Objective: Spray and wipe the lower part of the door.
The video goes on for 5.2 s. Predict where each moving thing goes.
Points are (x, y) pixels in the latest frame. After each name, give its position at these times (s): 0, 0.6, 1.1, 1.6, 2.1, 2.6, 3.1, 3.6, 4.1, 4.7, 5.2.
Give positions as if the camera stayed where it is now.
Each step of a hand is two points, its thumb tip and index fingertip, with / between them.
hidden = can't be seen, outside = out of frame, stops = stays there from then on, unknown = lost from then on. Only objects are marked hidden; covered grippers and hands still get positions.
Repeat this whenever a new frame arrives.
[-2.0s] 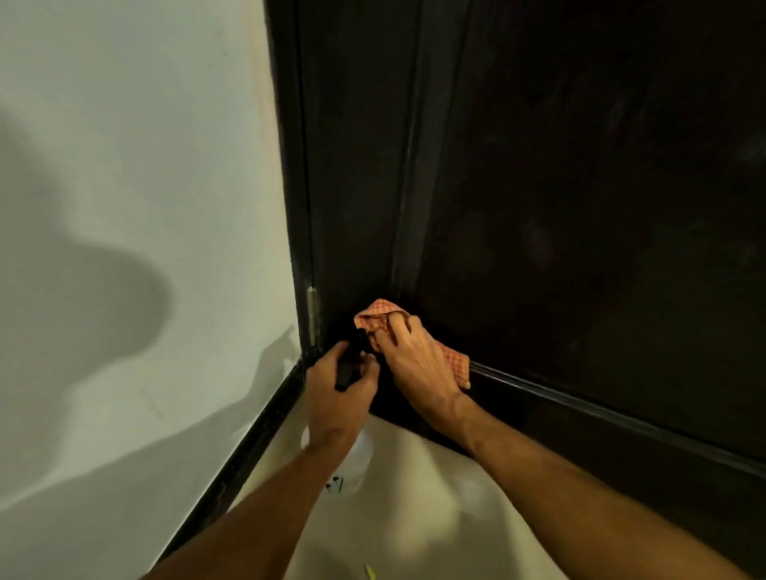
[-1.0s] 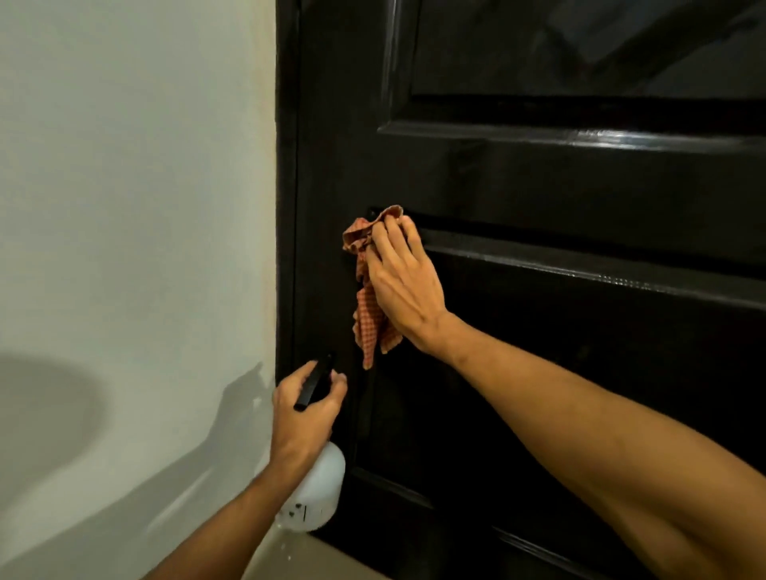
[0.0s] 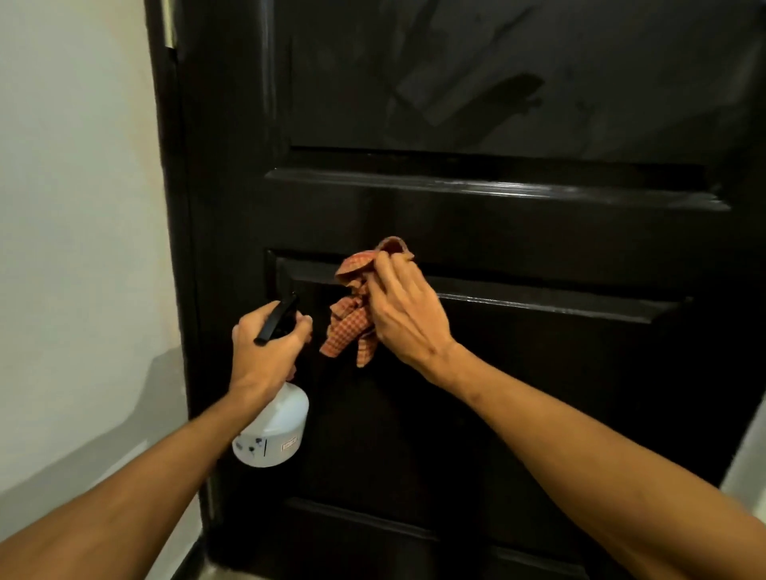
white spray bottle with black trigger: (278, 407) (455, 419) (389, 474) (361, 514) (387, 543) (439, 577) (487, 569) (473, 465) (311, 372) (204, 278) (373, 240)
orange checkered cloth: (361, 299) (633, 315) (472, 358) (461, 398) (430, 470) (507, 506) (592, 508) (602, 344) (394, 255) (258, 206) (507, 194)
left hand: (306, 317)/(305, 323) (490, 330)/(488, 334) (416, 379)/(412, 390) (390, 417)/(384, 431) (413, 447)/(410, 459) (460, 484)/(460, 498) (518, 476)/(514, 493) (497, 370)/(491, 385) (335, 273)/(335, 288) (228, 186)/(230, 175) (399, 175)/(403, 172)
right hand: (383, 300)/(379, 274) (645, 322)/(653, 292) (466, 387)/(465, 350) (466, 431)/(452, 395) (424, 496)/(411, 467) (492, 525)/(509, 500) (596, 533)/(611, 488) (585, 368)/(599, 333) (381, 282)/(377, 244) (261, 224)/(247, 198) (499, 216)/(502, 167)

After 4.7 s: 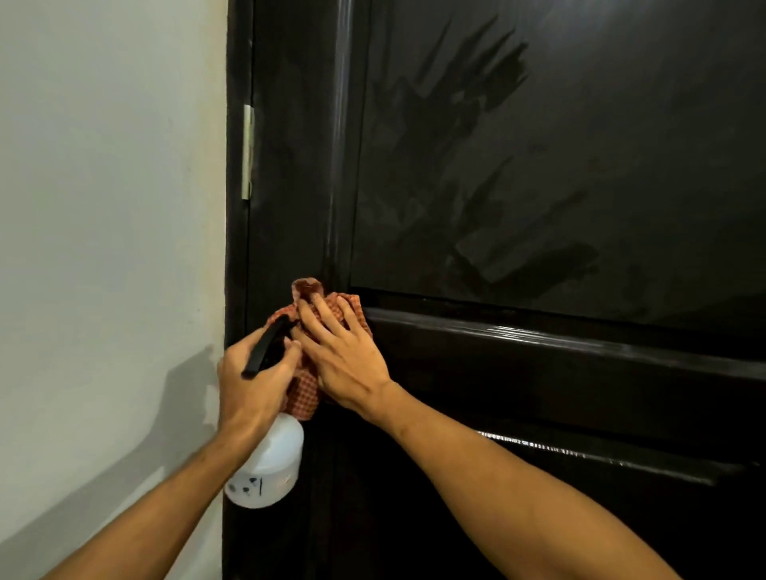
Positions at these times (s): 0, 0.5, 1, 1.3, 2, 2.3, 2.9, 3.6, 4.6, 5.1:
white spray bottle with black trigger: (272, 441) (445, 423) (576, 362) (422, 314) (309, 218) (255, 225) (253, 238) (517, 323) (643, 180) outside
orange checkered cloth: (314, 337) (562, 346) (721, 300) (484, 270) (399, 232) (352, 159) (360, 263) (582, 304) outside (598, 126)
left hand: (296, 339)/(299, 331) (461, 337)/(468, 341) (574, 276)/(583, 284) (435, 237)/(439, 239) (329, 162)/(329, 146) (278, 153)/(274, 158) (285, 194)/(284, 179) (507, 265)/(509, 261) (609, 141)/(619, 138) outside
right hand: (317, 357)/(303, 328) (553, 363)/(556, 320) (692, 313)/(691, 281) (460, 288)/(443, 255) (385, 245)/(353, 225) (349, 172)/(335, 141) (372, 293)/(340, 253) (595, 336)/(580, 289) (753, 141)/outside (576, 141)/(531, 114)

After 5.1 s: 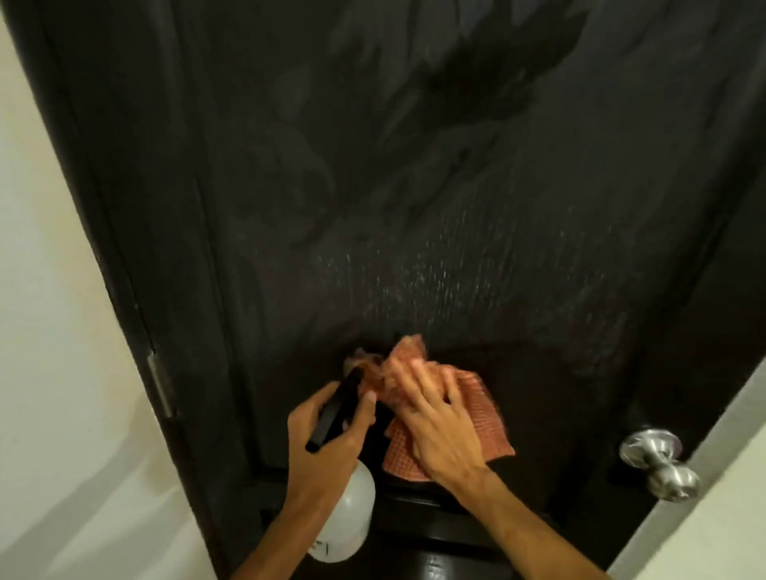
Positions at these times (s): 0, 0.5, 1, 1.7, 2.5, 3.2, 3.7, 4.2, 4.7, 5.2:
white spray bottle with black trigger: (347, 494) (232, 405) (152, 389) (181, 340) (407, 341) (482, 347) (454, 339) (288, 262) (193, 258) (361, 330)
orange checkered cloth: (433, 404) (411, 269) (262, 165) (403, 209) (544, 257) (625, 204) (610, 237) (400, 165) (305, 87) (574, 169)
left hand: (370, 394)/(371, 404) (261, 296)/(260, 309) (170, 275)/(166, 287) (211, 201)/(208, 221) (415, 221)/(414, 237) (496, 229)/(492, 249) (463, 218)/(464, 238) (306, 134)/(300, 157) (206, 115)/(206, 137) (389, 197)/(385, 216)
right hand: (414, 420)/(387, 382) (402, 286)/(391, 231) (236, 176)/(219, 144) (413, 229)/(368, 184) (514, 267)/(511, 217) (610, 190)/(614, 150) (577, 216)/(593, 181) (356, 182)/(343, 141) (290, 92)/(280, 65) (559, 166)/(563, 139)

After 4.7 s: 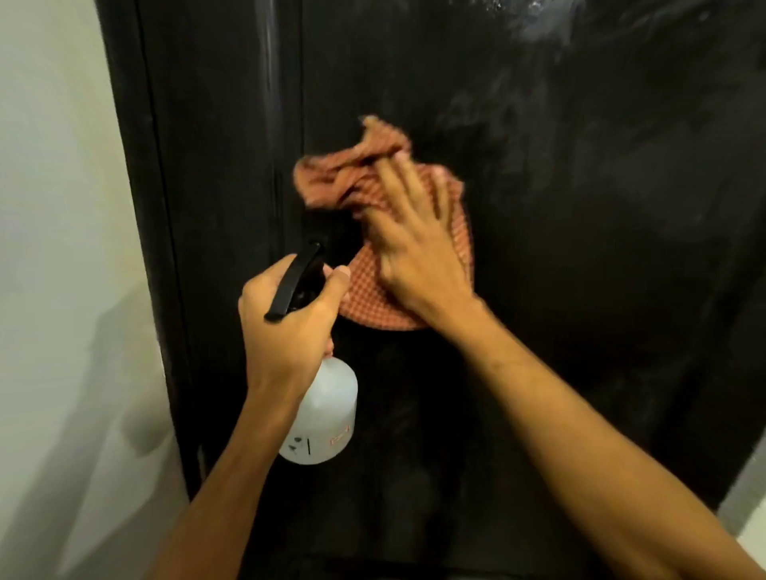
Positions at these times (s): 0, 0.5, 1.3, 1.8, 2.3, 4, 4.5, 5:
white spray bottle with black trigger: (326, 391) (467, 446) (513, 573) (387, 571) (300, 570) (638, 568) (634, 563) (619, 573)
orange checkered cloth: (393, 225) (610, 291) (569, 420) (506, 400) (325, 444) hidden hidden (664, 419)
left hand: (337, 267)/(335, 284) (482, 328)/(477, 342) (499, 454)/(503, 466) (375, 463)/(375, 468) (294, 466)/(291, 461) (624, 473)/(623, 477) (617, 467)/(619, 476) (601, 472)/(611, 483)
right hand: (381, 229)/(371, 207) (599, 289)/(598, 266) (563, 441)/(554, 407) (482, 414)/(492, 378) (330, 469)/(315, 430) unknown

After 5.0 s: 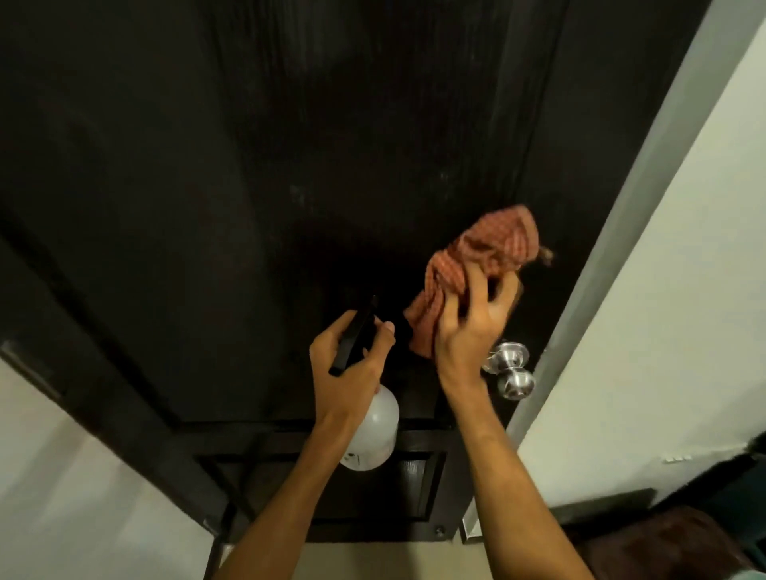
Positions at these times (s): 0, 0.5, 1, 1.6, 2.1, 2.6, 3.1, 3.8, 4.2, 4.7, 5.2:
white spray bottle with black trigger: (373, 413) (333, 454) (224, 473) (72, 490) outside (7, 440) (59, 431) (181, 467) (218, 458) (321, 455) (467, 490)
orange checkered cloth: (474, 265) (443, 350) (313, 366) (69, 315) (24, 356) (97, 267) (94, 206) (275, 355) (418, 387) (432, 391) (570, 376)
left hand: (384, 324)/(386, 334) (348, 362)/(345, 368) (227, 390)/(224, 395) (65, 413)/(59, 414) outside (2, 346)/outside (43, 324)/(37, 326) (183, 375)/(181, 377) (225, 372)/(225, 377) (332, 373)/(334, 379) (494, 401)/(495, 416)
right hand: (463, 293)/(474, 264) (433, 355)/(457, 336) (309, 374)/(314, 346) (74, 318)/(49, 321) (54, 398)/(41, 360) (122, 296)/(103, 271) (120, 220)/(112, 201) (269, 391)/(257, 356) (394, 397)/(433, 384) (427, 405)/(451, 372) (565, 402)/(597, 357)

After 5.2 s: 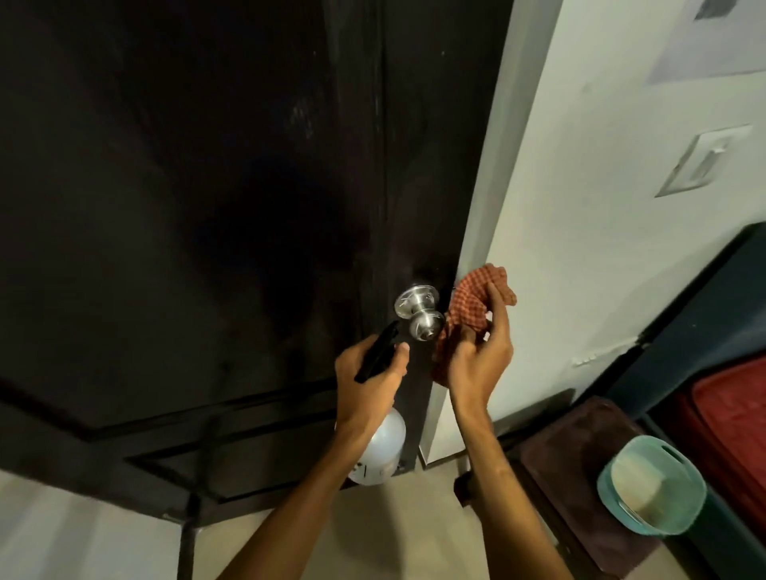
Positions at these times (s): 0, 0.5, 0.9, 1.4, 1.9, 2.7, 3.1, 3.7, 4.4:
white spray bottle with black trigger: (383, 433) (373, 440) (371, 452) (366, 463) (376, 466) (400, 445) (384, 447) (383, 443) (373, 444)
orange checkered cloth: (473, 309) (432, 298) (437, 337) (437, 295) (430, 300) (397, 343) (428, 292) (422, 332) (440, 347)
left hand: (403, 345)/(404, 359) (380, 355)/(377, 363) (377, 362)/(376, 368) (371, 373)/(369, 380) (376, 373)/(379, 368) (380, 355)/(386, 345) (365, 361)/(367, 366) (364, 359)/(368, 364) (356, 358)/(361, 357)
right hand: (471, 333)/(494, 286) (400, 314)/(392, 291) (444, 335)/(441, 307) (431, 311)/(426, 293) (426, 323)/(411, 296) (427, 324)/(401, 324) (438, 320)/(429, 298) (396, 342)/(387, 323) (450, 326)/(441, 314)

